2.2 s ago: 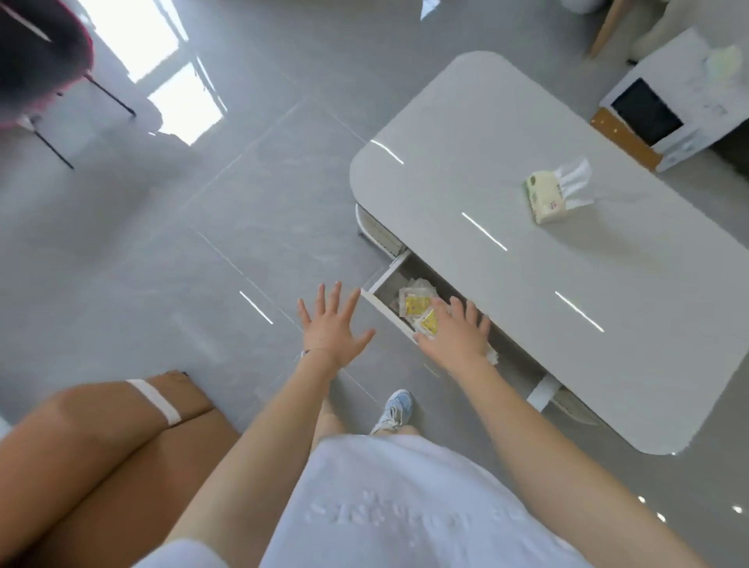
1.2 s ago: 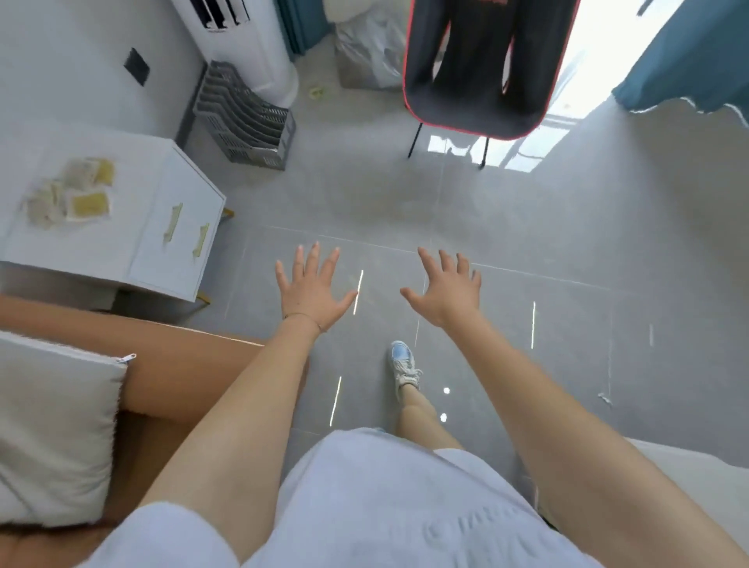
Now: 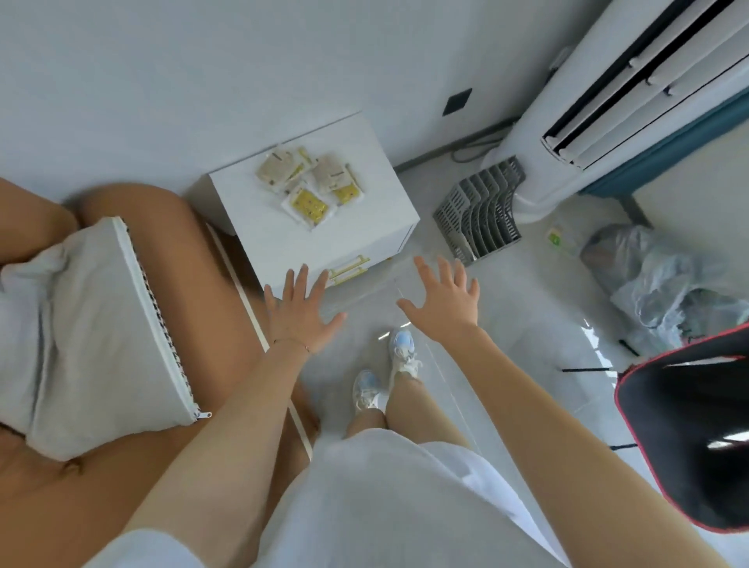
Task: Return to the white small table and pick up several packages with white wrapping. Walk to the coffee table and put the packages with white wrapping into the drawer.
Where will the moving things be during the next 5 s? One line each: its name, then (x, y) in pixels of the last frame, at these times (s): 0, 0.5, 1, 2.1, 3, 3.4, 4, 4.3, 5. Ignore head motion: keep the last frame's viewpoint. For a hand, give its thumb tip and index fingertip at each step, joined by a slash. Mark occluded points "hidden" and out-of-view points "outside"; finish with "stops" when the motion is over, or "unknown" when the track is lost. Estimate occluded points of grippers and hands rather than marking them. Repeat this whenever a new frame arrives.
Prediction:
bunch of white printed packets: (282, 167) (282, 167) (282, 167) (282, 170) (253, 191) (264, 211) (260, 238) (270, 297) (254, 509)
bunch of white printed packets: (330, 172) (330, 172) (330, 172) (345, 161) (336, 189) (331, 174) (310, 198) (301, 228) (261, 427)
left hand: (343, 308)/(324, 268) (321, 217)/(294, 194) (283, 203)/(255, 189) (280, 182)/(260, 176) (262, 196)/(250, 199) (271, 215)/(260, 216) (272, 242)/(251, 243) (285, 299)/(258, 302) (272, 507)/(247, 521)
right hand: (401, 296)/(421, 252) (365, 195)/(369, 159) (342, 184)/(349, 158) (362, 167)/(361, 162) (337, 192)/(348, 176) (335, 179)/(338, 180) (310, 195)/(311, 178) (301, 227)/(291, 203) (262, 430)/(238, 407)

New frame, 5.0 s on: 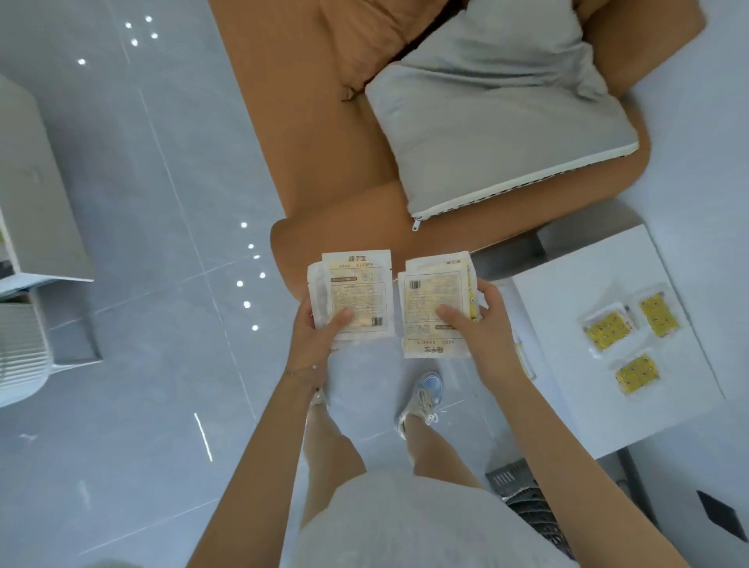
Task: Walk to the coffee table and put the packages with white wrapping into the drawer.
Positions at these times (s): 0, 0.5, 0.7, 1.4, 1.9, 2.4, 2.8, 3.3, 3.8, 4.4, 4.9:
bunch of white printed packets: (353, 294) (122, 294) (65, 291) outside outside outside outside outside outside outside hidden
bunch of white printed packets: (437, 306) (230, 283) (173, 266) (1, 120) outside outside outside outside outside outside outside
left hand: (356, 314)/(344, 287) (136, 311)/(127, 292) (78, 308)/(76, 291) outside outside outside outside outside outside outside outside
right hand: (437, 308)/(461, 283) (230, 288)/(248, 260) (167, 269)/(193, 239) outside/(7, 90) outside outside outside outside outside outside outside

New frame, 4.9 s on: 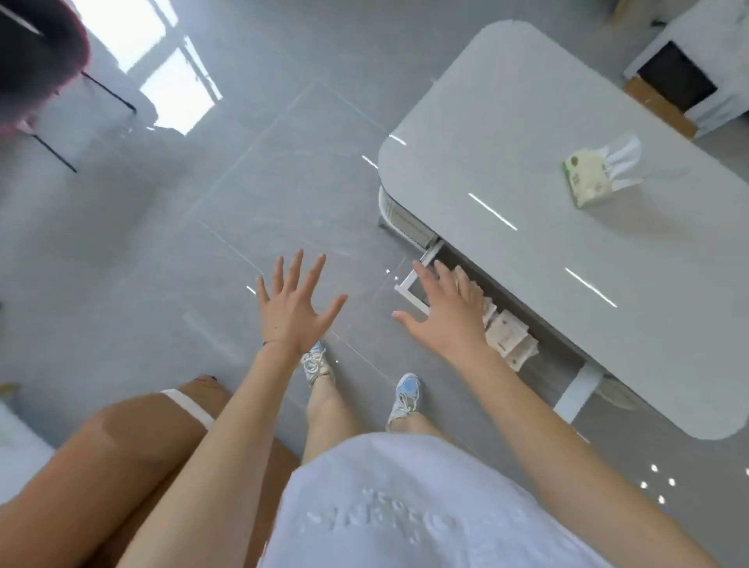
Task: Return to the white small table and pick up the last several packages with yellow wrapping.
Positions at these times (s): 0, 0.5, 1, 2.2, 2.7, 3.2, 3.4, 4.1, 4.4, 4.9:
left hand: (345, 295)/(323, 255) (48, 294)/(26, 269) outside outside outside outside outside outside outside outside
right hand: (395, 308)/(419, 258) (109, 275)/(111, 220) outside outside outside outside outside outside outside outside

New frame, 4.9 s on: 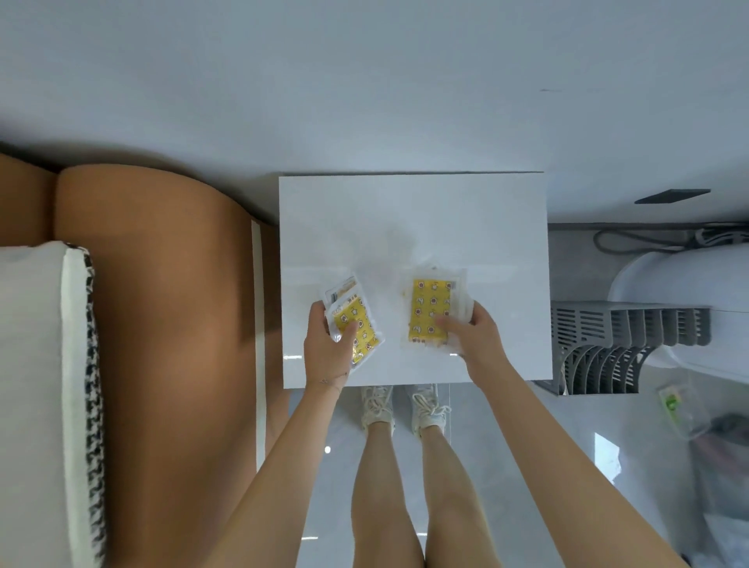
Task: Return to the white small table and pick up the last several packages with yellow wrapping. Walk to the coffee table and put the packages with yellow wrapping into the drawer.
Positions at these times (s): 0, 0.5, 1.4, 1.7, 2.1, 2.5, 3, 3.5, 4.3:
bunch of yellow patterned packets: (355, 323) (280, 432) outside outside outside outside outside outside outside
bunch of yellow patterned packets: (432, 309) (401, 389) outside outside outside outside outside outside outside
left hand: (355, 320)/(345, 312) (276, 439)/(258, 408) outside outside outside outside outside outside outside
right hand: (432, 323)/(440, 307) (405, 411)/(405, 379) outside outside outside outside outside outside outside

